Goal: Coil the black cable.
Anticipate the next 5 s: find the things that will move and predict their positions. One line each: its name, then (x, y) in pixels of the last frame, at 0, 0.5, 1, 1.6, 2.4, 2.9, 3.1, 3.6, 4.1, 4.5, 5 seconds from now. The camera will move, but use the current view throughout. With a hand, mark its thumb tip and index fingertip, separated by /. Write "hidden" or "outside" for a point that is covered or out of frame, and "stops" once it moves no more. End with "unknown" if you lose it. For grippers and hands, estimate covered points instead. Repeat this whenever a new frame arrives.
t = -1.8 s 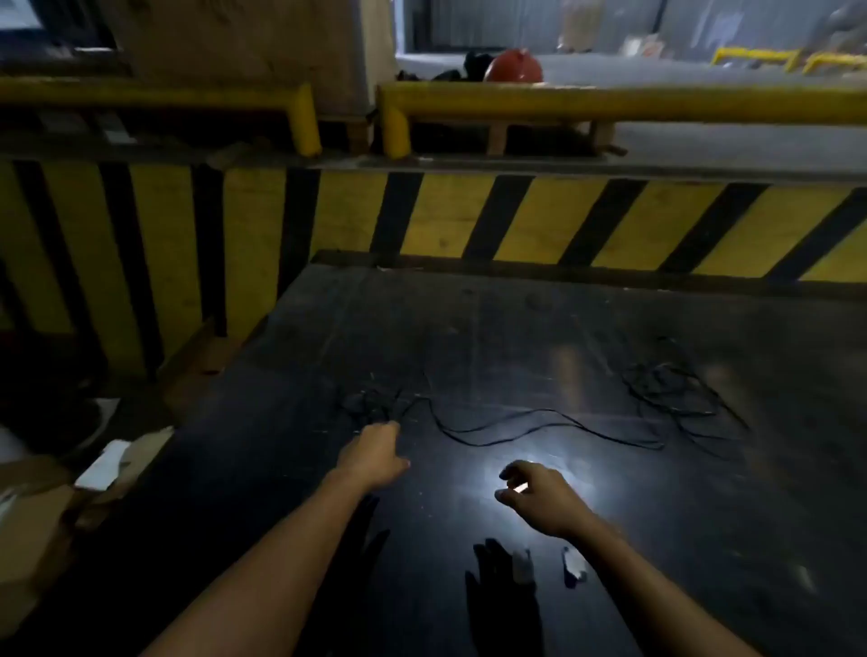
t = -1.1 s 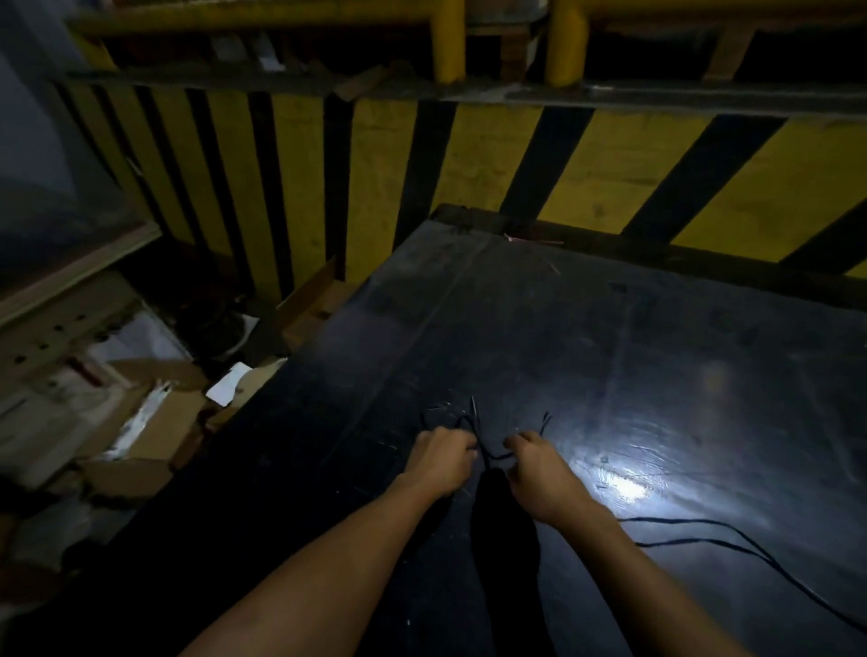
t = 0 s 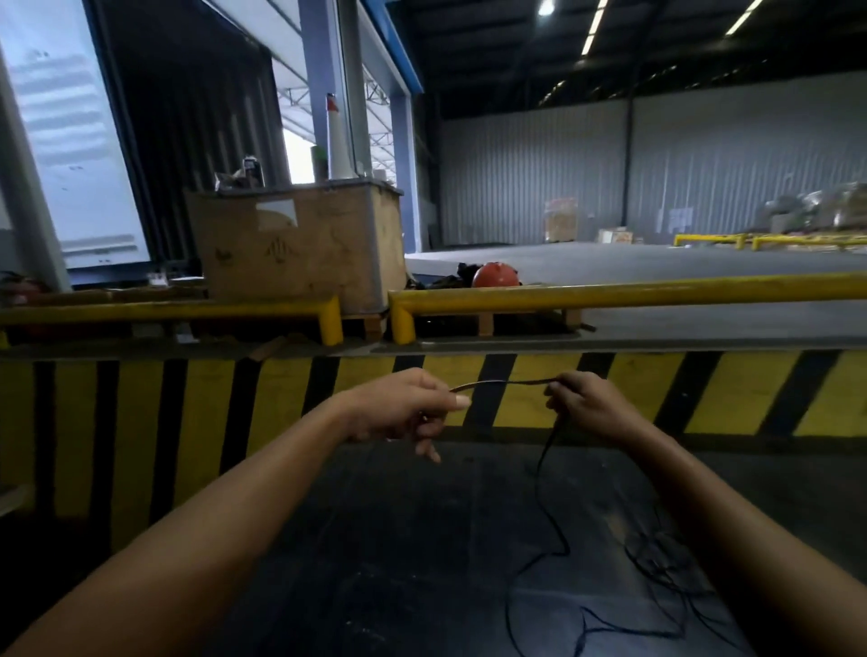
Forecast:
black cable: (542, 458) (489, 470) (514, 399) (511, 395) (490, 410) (530, 362) (488, 373) (521, 418) (466, 396) (528, 398) (492, 403)
left hand: (472, 400)/(449, 422) (474, 323)/(495, 319) (512, 362)/(561, 363) (467, 407)/(489, 413) (480, 345)/(500, 351) (522, 303)/(570, 296) (491, 315)/(521, 303) (523, 365)/(571, 368) (477, 372)/(494, 376) (517, 344)/(562, 339) (500, 387)/(514, 401)
right hand: (548, 382)/(539, 392) (499, 500)/(514, 519) (541, 317)/(537, 333) (549, 378)/(547, 385) (543, 414)/(543, 422) (533, 421)/(522, 426) (467, 495)/(473, 499) (557, 342)/(556, 354) (521, 445)/(525, 454) (579, 344)/(572, 356) (555, 371)/(557, 381)

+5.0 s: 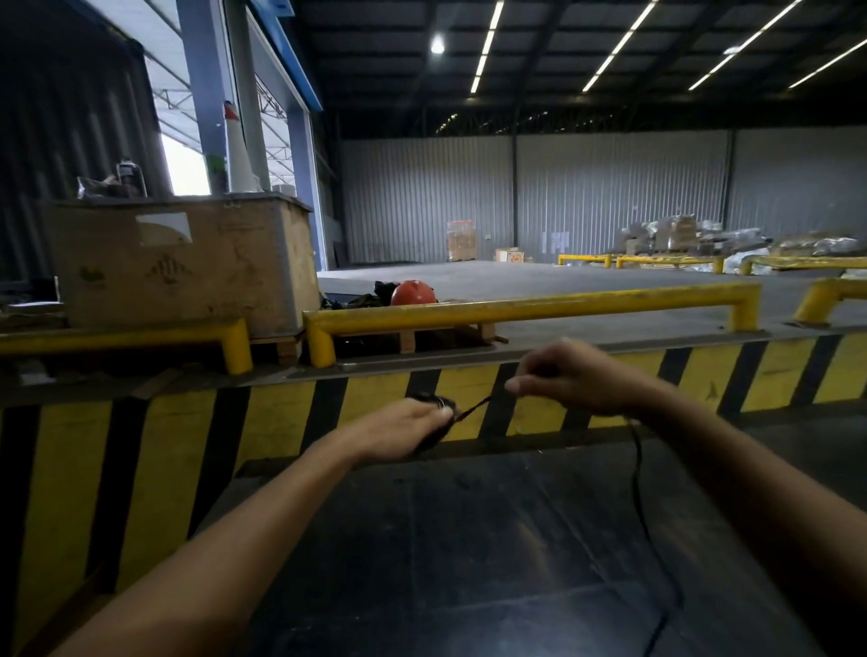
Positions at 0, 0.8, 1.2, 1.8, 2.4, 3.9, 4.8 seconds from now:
black cable: (442, 420) (438, 412) (477, 446) (409, 410) (467, 361) (445, 519) outside
left hand: (453, 404)/(465, 416) (452, 392)/(471, 404) (483, 397)/(524, 398) (418, 359)/(448, 361) (449, 309)/(490, 296) (472, 445)/(480, 481) (445, 610)/outside
right hand: (508, 384)/(510, 393) (476, 453)/(483, 466) (509, 364)/(513, 381) (502, 415)/(509, 428) (445, 495)/(453, 512) (457, 453)/(470, 478) (448, 645)/outside

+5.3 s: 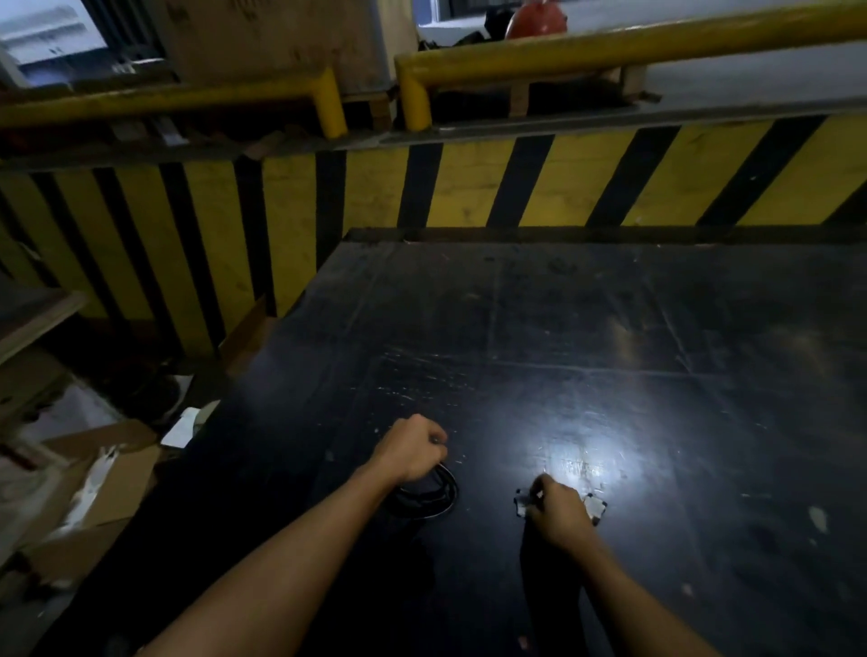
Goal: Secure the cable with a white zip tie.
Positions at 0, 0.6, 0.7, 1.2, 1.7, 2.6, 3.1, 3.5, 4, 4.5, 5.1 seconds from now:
black cable: (427, 493) (455, 403) (454, 382) (459, 319) (467, 304) (437, 282) (444, 254) (449, 278) (461, 333) (467, 411) (487, 458)
white and black tie: (524, 503) (497, 346) (498, 316) (484, 244) (488, 217) (408, 164) (418, 165) (413, 167) (424, 255) (466, 354) (498, 427)
left hand: (441, 451)/(445, 438) (487, 357)/(499, 356) (492, 333)/(498, 337) (504, 256)/(506, 269) (512, 229)/(512, 244) (465, 192)/(489, 166) (465, 155)/(479, 187) (477, 171)/(491, 200) (470, 202)/(481, 279) (486, 303)/(482, 346) (500, 376)/(510, 407)
right hand: (534, 505)/(534, 500) (511, 354)/(527, 338) (513, 321)/(530, 306) (505, 271)/(503, 245) (522, 231)/(511, 240) (473, 177)/(462, 188) (472, 197)/(473, 158) (451, 211)/(454, 201) (471, 263)/(469, 240) (466, 375)/(456, 367) (515, 422)/(504, 434)

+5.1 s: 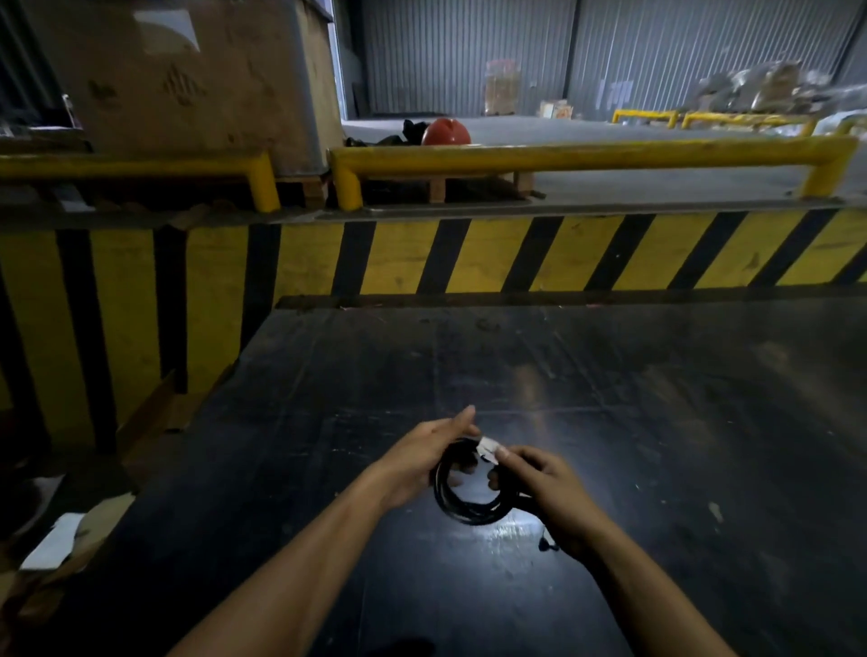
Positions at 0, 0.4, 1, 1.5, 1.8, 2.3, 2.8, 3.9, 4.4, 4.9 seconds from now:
black cable: (474, 485) (480, 511) (433, 532) (439, 539) (466, 483) (460, 443) (453, 413) (484, 378) (490, 383) (498, 382)
white and black tie: (488, 450) (503, 485) (456, 526) (459, 527) (489, 474) (481, 434) (477, 411) (512, 400) (512, 412) (517, 411)
white and black tie: (547, 541) (549, 539) (551, 538) (495, 504) (486, 447) (510, 380) (503, 394) hidden (464, 348) (486, 351)
left hand: (481, 408)/(484, 439) (478, 519)/(479, 502) (447, 522)/(431, 486) (458, 504)/(458, 500) (476, 442)/(483, 454) (481, 402)/(478, 421) (467, 373)/(468, 390) (475, 373)/(475, 356) (481, 368)/(459, 349) (487, 370)/(472, 346)
right hand: (496, 448)/(485, 461) (520, 491)/(508, 508) (550, 562)/(543, 548) (493, 518)/(491, 495) (489, 453)/(480, 442) (516, 373)/(509, 378) (494, 398)/(477, 373) (505, 354)/(522, 345) (493, 361)/(480, 359) (501, 364)/(510, 368)

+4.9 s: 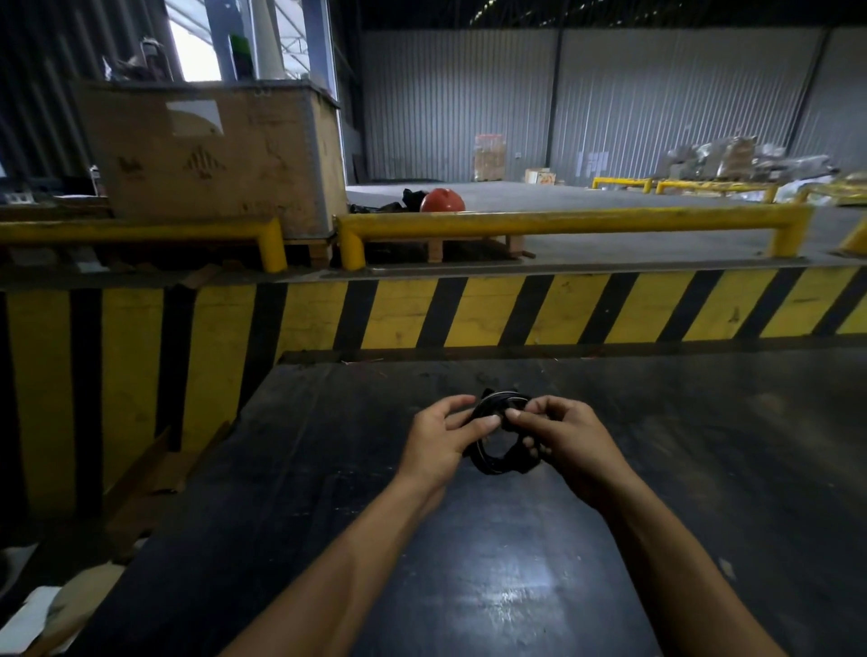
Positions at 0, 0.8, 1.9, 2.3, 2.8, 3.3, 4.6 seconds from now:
black cable: (505, 433) (529, 447) (517, 499) (520, 492) (530, 513) (532, 498) (523, 540)
white and black tie: (524, 462) (554, 476) (515, 540) (518, 530) (517, 550) (509, 525) hidden
white and black tie: (494, 404) (504, 401) (520, 453) (529, 454) (550, 480) (564, 476) (551, 532)
left hand: (494, 423)/(478, 399) (514, 438)/(523, 416) (509, 464)/(528, 461) (514, 462)/(523, 432) (532, 489)/(533, 434) (509, 514)/(509, 479) (513, 535)/(492, 526)
right hand: (508, 416)/(516, 420) (528, 414)/(534, 403) (522, 442)/(519, 435) (533, 444)/(530, 439) (548, 470)/(536, 466) (560, 464)/(552, 471) (543, 524)/(552, 539)

